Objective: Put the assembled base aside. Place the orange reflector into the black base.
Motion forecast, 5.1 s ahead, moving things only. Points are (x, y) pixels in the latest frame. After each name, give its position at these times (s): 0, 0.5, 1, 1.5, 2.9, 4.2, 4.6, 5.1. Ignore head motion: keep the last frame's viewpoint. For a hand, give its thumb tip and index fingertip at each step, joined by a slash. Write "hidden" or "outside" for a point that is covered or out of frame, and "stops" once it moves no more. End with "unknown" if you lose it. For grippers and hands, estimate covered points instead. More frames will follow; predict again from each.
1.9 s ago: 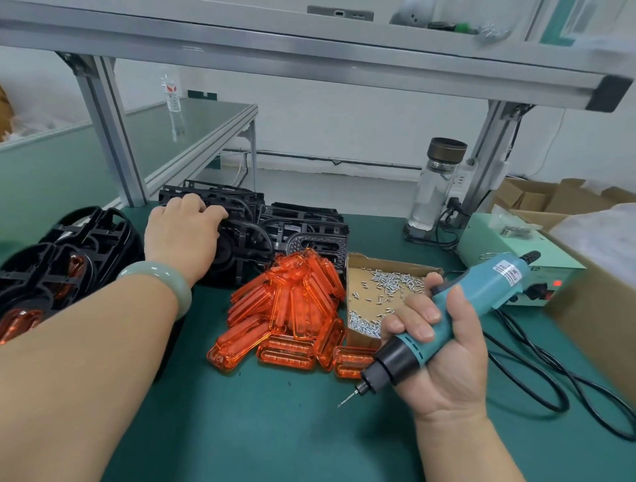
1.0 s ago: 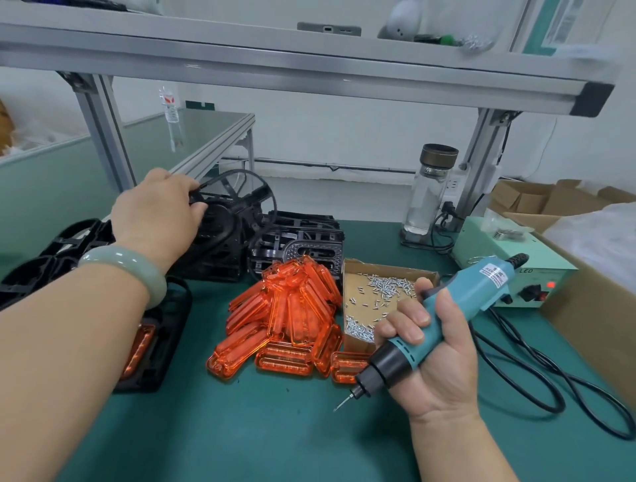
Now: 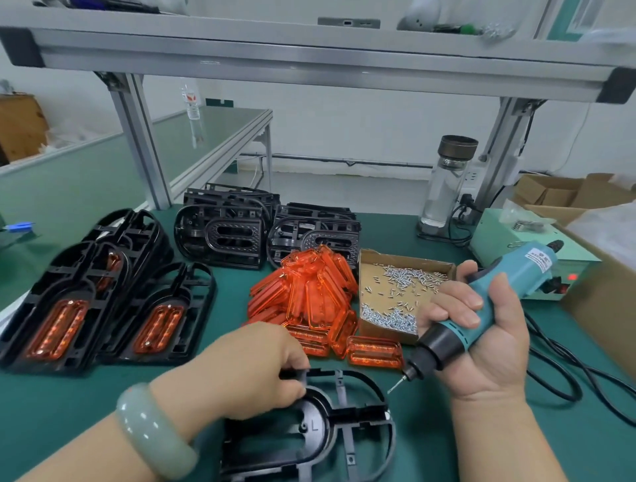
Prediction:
teal electric screwdriver: (482, 303) (484, 304) (482, 304) (477, 306) (433, 313) stops
black plastic base: (308, 427) (328, 434) stops
orange reflector: (374, 352) (374, 352) (378, 354) (361, 326) (340, 321) (297, 431) stops
left hand: (307, 384)/(303, 380) (341, 366)/(349, 339) (374, 341)/(368, 318) (347, 313)/(351, 317) (331, 295)/(323, 285) (306, 405)/(311, 399) (307, 394)/(304, 393) (302, 409)/(315, 394)
right hand: (502, 276)/(469, 264) (501, 279)/(469, 265) (502, 280)/(468, 266) (497, 283)/(461, 267) (438, 287)/(407, 274) (446, 290)/(413, 274) (443, 291)/(411, 275) (449, 290)/(415, 274)

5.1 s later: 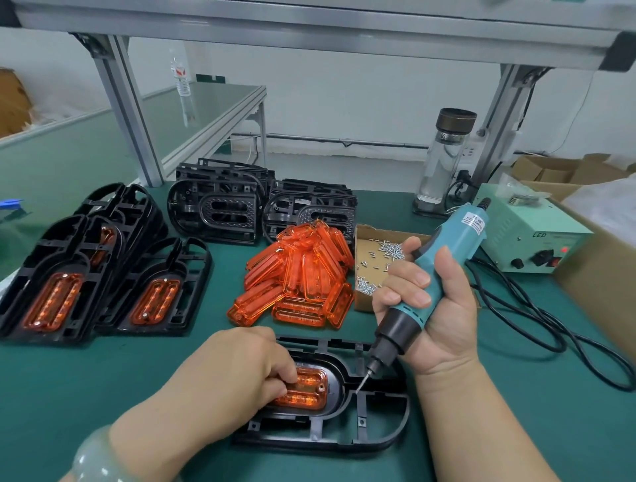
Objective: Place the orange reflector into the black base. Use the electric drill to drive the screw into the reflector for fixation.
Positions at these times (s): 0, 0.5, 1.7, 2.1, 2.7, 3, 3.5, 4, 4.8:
teal electric screwdriver: (427, 283) (437, 282) (439, 274) (436, 275) (433, 277) (424, 281) (439, 273) (451, 278) (450, 281)
black plastic base: (322, 396) (334, 378) (339, 375) stops
orange reflector: (296, 389) (314, 370) (320, 360) stops
small silver screw: hidden hidden hidden hidden hidden (375, 265) (347, 284) (318, 304) (327, 307)
left hand: (299, 374)/(311, 361) (310, 360)/(325, 351) (375, 266)/(372, 275) (383, 261)/(392, 264) (383, 273)/(401, 278) (368, 269)/(380, 268) (276, 279)/(283, 270) (310, 302)/(312, 288) (320, 303)/(330, 311)
right hand: (443, 255)/(410, 243) (450, 251)/(417, 241) (446, 247)/(415, 239) (437, 244)/(411, 239) (431, 247)/(403, 241) (418, 247)/(391, 243) (435, 243)/(424, 239) (455, 240)/(440, 261) (451, 243)/(439, 260)

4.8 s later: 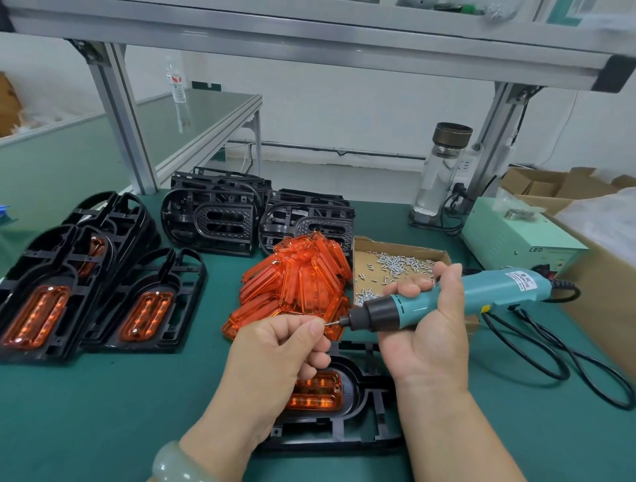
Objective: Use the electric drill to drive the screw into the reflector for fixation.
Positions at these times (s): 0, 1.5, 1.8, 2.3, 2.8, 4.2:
teal electric screwdriver: (453, 299) (474, 290) (472, 287) (463, 281) (469, 277) (459, 272)
small silver screw: (327, 324) (349, 352) (351, 364) (357, 373) (355, 374) (346, 385)
left hand: (320, 320)/(330, 329) (323, 379)/(328, 371) (333, 374)/(339, 367) (342, 373)/(348, 368) (344, 378)/(346, 373) (336, 378)/(345, 370)
right hand: (453, 260)/(442, 278) (474, 255)/(456, 262) (459, 254)/(449, 263) (434, 255)/(430, 259) (435, 252)/(432, 258) (413, 259)/(409, 255)

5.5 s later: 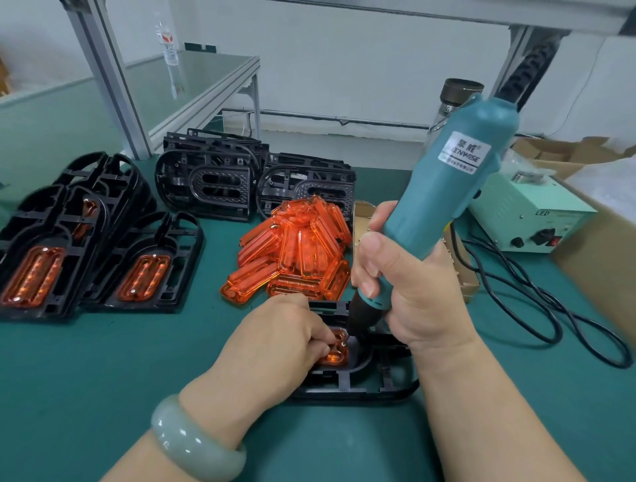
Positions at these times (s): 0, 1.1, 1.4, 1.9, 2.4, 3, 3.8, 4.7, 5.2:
teal electric screwdriver: (434, 204) (455, 206) (460, 217) (476, 231) (457, 238) (446, 241) (457, 247) (461, 257) (457, 257)
left hand: (334, 338)/(345, 329) (335, 334)/(346, 328) (335, 336)/(344, 328) (330, 311)/(340, 312) (387, 250)/(398, 250) (386, 249)/(379, 264) (352, 233)/(360, 223) (321, 282)/(328, 294) (326, 279)/(334, 300)
right hand: (360, 239)/(372, 224) (396, 216)/(381, 198) (404, 217)/(403, 203) (444, 214)/(431, 208) (432, 216)/(418, 210) (432, 218)/(416, 212) (449, 212)/(437, 212) (462, 220)/(453, 232) (455, 217)/(445, 231)

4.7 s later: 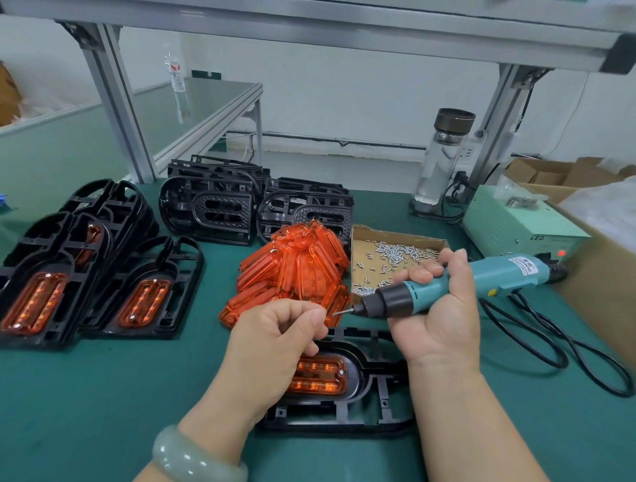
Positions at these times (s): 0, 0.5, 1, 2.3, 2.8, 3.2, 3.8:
black plastic base: (338, 383) (338, 383) (338, 383) (338, 383) (338, 383) (340, 383) (364, 384)
small silver screw: (327, 315) (332, 314) (333, 314) (333, 318) (323, 322) (331, 320) (333, 341)
left hand: (319, 309)/(326, 321) (324, 306)/(332, 328) (327, 315)/(334, 315) (326, 323)/(331, 325) (312, 322)/(318, 313) (301, 377)/(301, 356) (337, 386)/(333, 340)
right hand: (457, 248)/(448, 259) (449, 245)/(441, 258) (451, 246)/(441, 260) (453, 248)/(442, 261) (451, 247)/(442, 260) (454, 246)/(449, 256) (441, 241)/(438, 257)

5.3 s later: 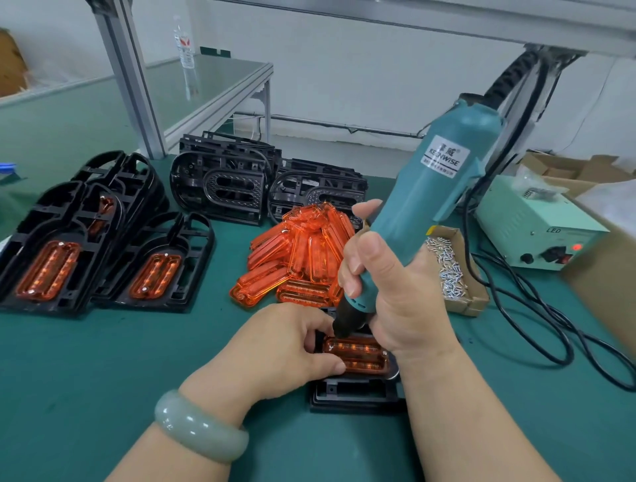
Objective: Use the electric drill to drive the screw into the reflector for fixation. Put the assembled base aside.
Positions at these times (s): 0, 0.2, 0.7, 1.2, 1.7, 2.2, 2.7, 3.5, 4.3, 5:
teal electric screwdriver: (417, 209) (416, 209) (428, 222) (433, 224) (439, 227) (467, 223) (495, 242) (506, 260) (490, 261) (479, 258)
black plastic base: (366, 368) (366, 368) (366, 368) (366, 368) (366, 368) (366, 368) (366, 368) (381, 372) (234, 270) (173, 242)
orange reflector: (356, 356) (356, 356) (356, 356) (356, 356) (356, 356) (356, 356) (356, 356) (366, 365) (213, 286) (173, 248)
left hand: (352, 365)/(354, 351) (354, 366)/(353, 355) (352, 366)/(348, 357) (351, 364)/(335, 348) (349, 366)/(331, 350) (348, 366)/(344, 328) (348, 346)/(351, 319) (392, 419)/(396, 308) (255, 306)/(221, 235) (211, 250)/(153, 229)
right hand: (361, 229)/(349, 206) (346, 235)/(349, 213) (348, 242)/(362, 228) (372, 239)/(366, 214) (380, 234)/(364, 214) (415, 225)/(394, 207) (477, 217)/(456, 208) (514, 223)/(495, 217) (498, 224)/(481, 220) (484, 229)/(467, 220)

